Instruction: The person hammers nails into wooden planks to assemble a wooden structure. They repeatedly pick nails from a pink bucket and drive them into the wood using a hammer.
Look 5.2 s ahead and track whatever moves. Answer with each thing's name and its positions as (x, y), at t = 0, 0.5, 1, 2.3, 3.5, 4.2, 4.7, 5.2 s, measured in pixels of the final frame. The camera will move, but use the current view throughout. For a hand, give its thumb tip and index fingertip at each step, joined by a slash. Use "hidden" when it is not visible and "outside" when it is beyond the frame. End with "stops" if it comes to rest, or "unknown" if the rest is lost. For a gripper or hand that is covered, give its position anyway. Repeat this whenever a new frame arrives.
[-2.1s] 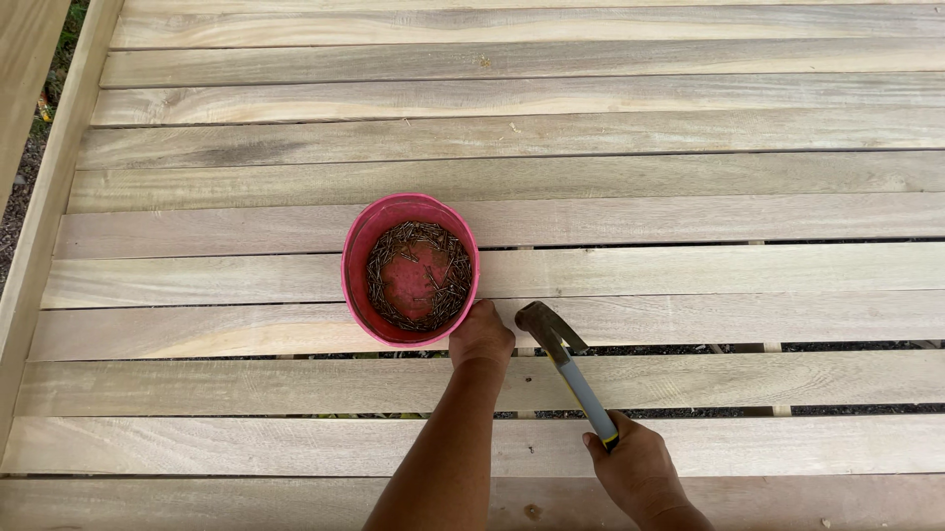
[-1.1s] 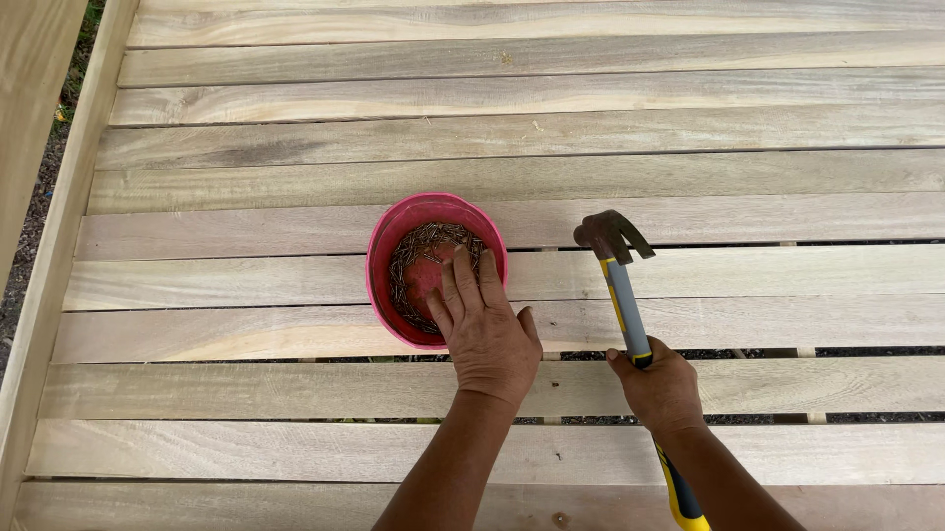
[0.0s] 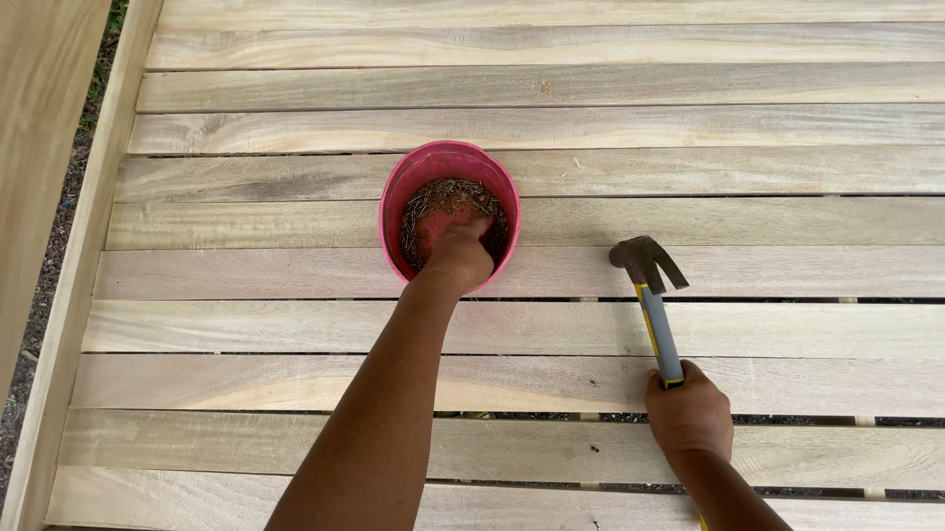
claw hammer with gray and yellow handle: (656, 324) (656, 326) (645, 324) (630, 324) (629, 397) (640, 397) (629, 386) (637, 377)
small metal nail: hidden (484, 250) hidden (569, 319) (568, 325) (578, 323) stops
left hand: (478, 253)/(493, 215) (491, 251)/(492, 250) (482, 265)/(484, 262) (565, 317)/(564, 317) (565, 328)/(567, 326) (530, 320)/(519, 313) stops
right hand: (653, 369)/(663, 374) (657, 373)/(663, 381) (645, 372)/(653, 384) (627, 373)/(637, 384) (635, 458)/(651, 442) (630, 448)/(653, 433) (629, 436)/(648, 430) (640, 439)/(657, 434)

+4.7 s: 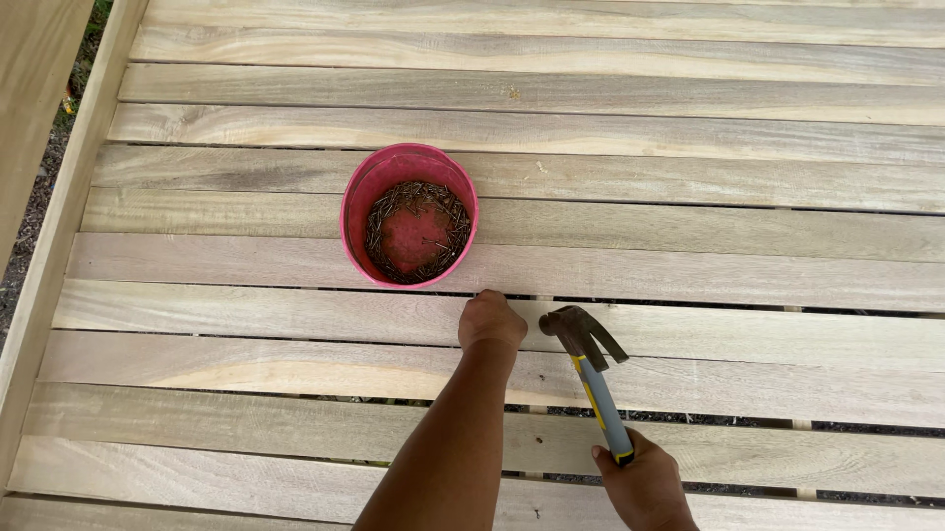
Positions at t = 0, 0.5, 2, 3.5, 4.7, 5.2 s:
claw hammer with gray and yellow handle: (595, 389) (604, 381) (620, 298) (616, 300) (609, 325) (594, 344)
small metal nail: hidden hidden hidden (510, 233) (552, 271) (548, 273)
left hand: (508, 317)/(498, 307) (509, 320)/(500, 310) (452, 235)/(463, 213) (508, 244)/(518, 231) (542, 282)/(544, 281) (540, 280)/(540, 279)
right hand: (591, 437)/(612, 433) (602, 441)/(621, 438) (614, 349)/(627, 348) (609, 351)/(622, 353) (599, 375)/(613, 380) (594, 398)/(607, 406)

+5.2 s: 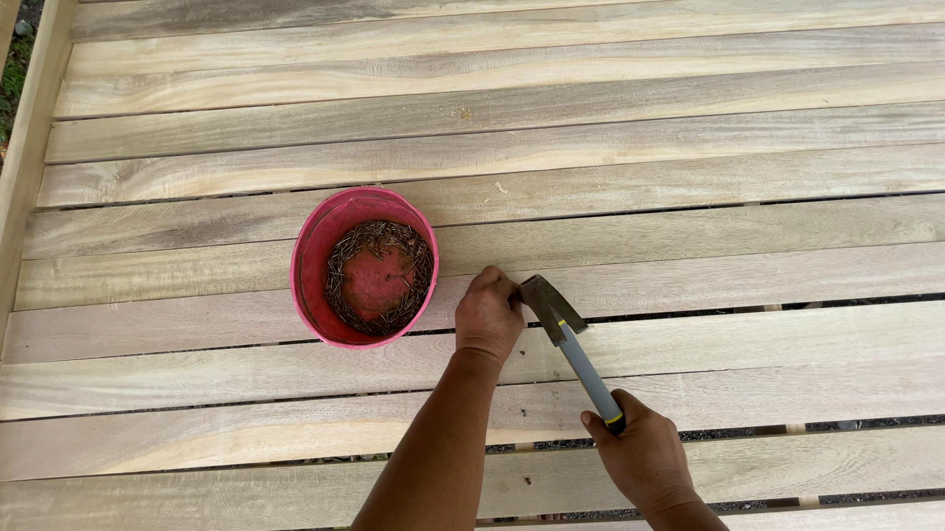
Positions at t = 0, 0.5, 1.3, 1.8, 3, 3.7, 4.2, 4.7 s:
claw hammer with gray and yellow handle: (579, 358) (601, 354) (580, 342) (585, 357) (574, 276) (579, 295) stops
pink bucket of nails: (363, 267) (363, 267) (363, 267) (363, 267) (370, 234) (368, 185) (361, 173) (361, 173)
left hand: (517, 298)/(517, 297) (485, 303)/(481, 297) (488, 305)/(485, 298) (495, 306)/(492, 297) (431, 234)/(412, 199) (411, 198)/(389, 151) (416, 206)/(425, 190) (404, 212)/(415, 194)
right hand: (584, 416)/(600, 421) (586, 395)/(604, 388) (586, 398)/(602, 403) (586, 411)/(602, 414) (581, 327)/(592, 329) (587, 341)/(595, 359) stops

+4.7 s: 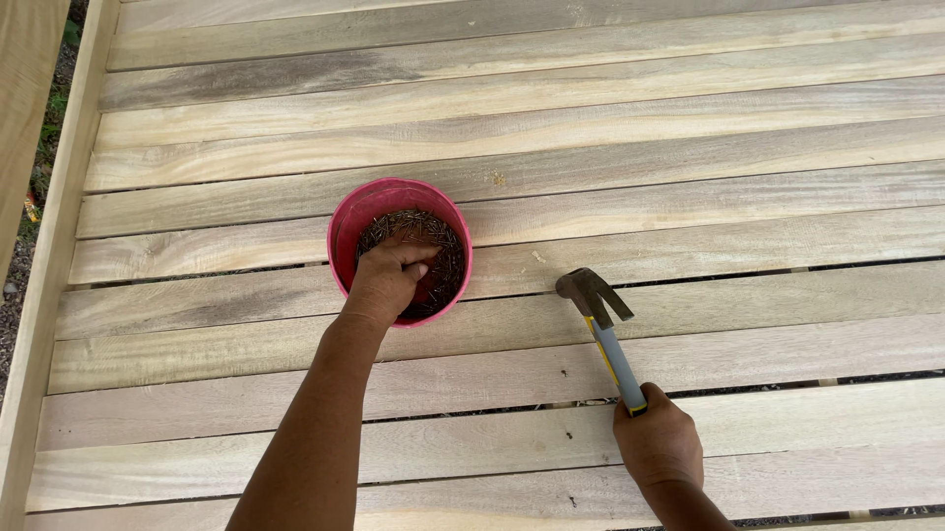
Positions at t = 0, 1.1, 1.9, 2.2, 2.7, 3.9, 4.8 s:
claw hammer with gray and yellow handle: (610, 350) (602, 338) (619, 371) (621, 372) (619, 374) (615, 371) (605, 357)
small metal nail: (430, 261) (524, 291) (537, 308) (546, 314) stops
left hand: (430, 265)/(440, 246) (501, 286)/(514, 274) (536, 305)/(534, 309) (545, 315)/(542, 315) (542, 316)/(539, 317) (544, 311)/(539, 314) (509, 320)/(492, 312)
right hand: (621, 398)/(631, 417) (604, 393)/(617, 388) (631, 425)/(644, 420) (630, 424)/(644, 421) (622, 427)/(636, 425) (624, 426)/(641, 426) (598, 418)/(611, 430)

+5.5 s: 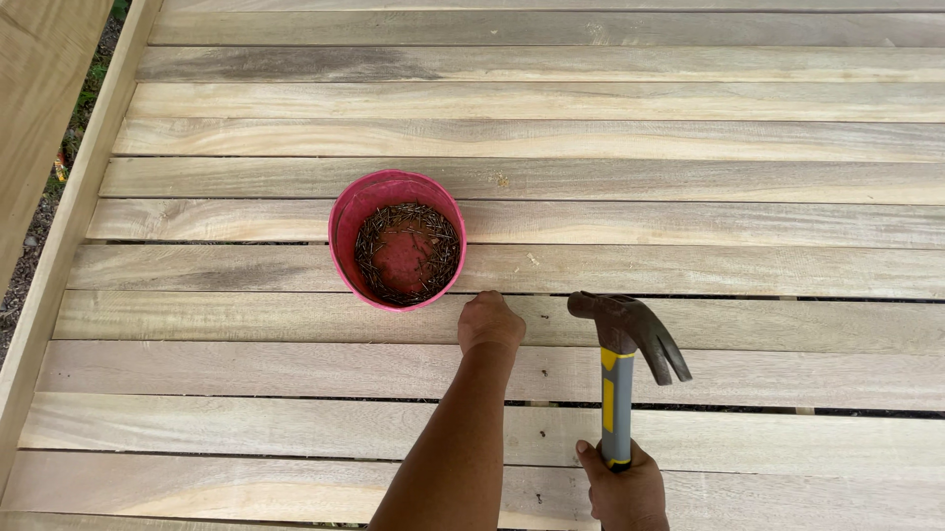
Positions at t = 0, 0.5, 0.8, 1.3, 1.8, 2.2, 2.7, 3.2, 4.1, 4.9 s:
claw hammer with gray and yellow handle: (616, 391) (594, 383) (608, 365) (604, 372) (606, 389) (606, 376) (618, 300) (611, 299) (610, 303) (612, 307)
left hand: (505, 321)/(496, 314) (506, 318)/(494, 310) (509, 317)/(497, 307) (509, 318)/(502, 306) (513, 310)/(514, 305) (437, 265)/(438, 236) (439, 266)/(446, 251) (437, 262)/(437, 258) (439, 273)/(434, 270) (443, 257)/(443, 249)
right hand: (577, 442)/(594, 463) (594, 438)/(609, 435) (606, 420)/(621, 418) (599, 430)/(617, 429) (606, 447)/(629, 441) (608, 430)/(626, 438) (611, 358)/(627, 369) (609, 353)/(620, 360) (612, 357)/(621, 364) (614, 359)/(624, 364)

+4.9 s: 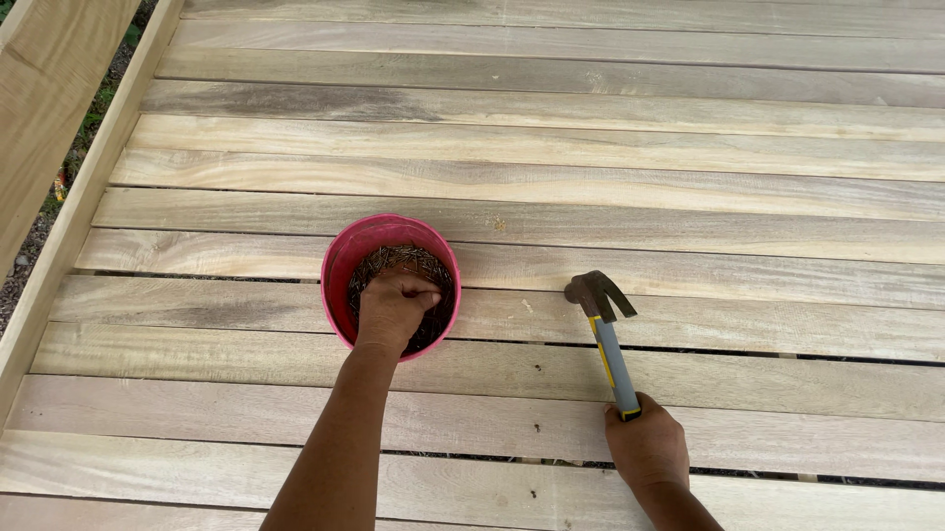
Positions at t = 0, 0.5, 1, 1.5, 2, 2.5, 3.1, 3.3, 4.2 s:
claw hammer with gray and yellow handle: (607, 351) (609, 355) (609, 364) (608, 364) (589, 379) (613, 386) (586, 384) (589, 368) (602, 328)
small metal nail: (436, 292) (455, 275) (532, 309) (537, 318) stops
left hand: (438, 296)/(437, 288) (448, 269)/(455, 262) (535, 312)/(532, 311) (536, 320)/(534, 320) (535, 320)/(534, 320) (504, 311)/(501, 312) (508, 314)/(509, 318) (506, 316)/(509, 318) (432, 295)/(437, 269)
right hand: (609, 406)/(619, 411) (608, 410)/(619, 412) (607, 415)/(616, 422) (600, 419)/(617, 417) (587, 436)/(604, 439) (598, 436)/(612, 445) (591, 438)/(606, 436) (592, 427)/(608, 434) (599, 385)/(615, 388)

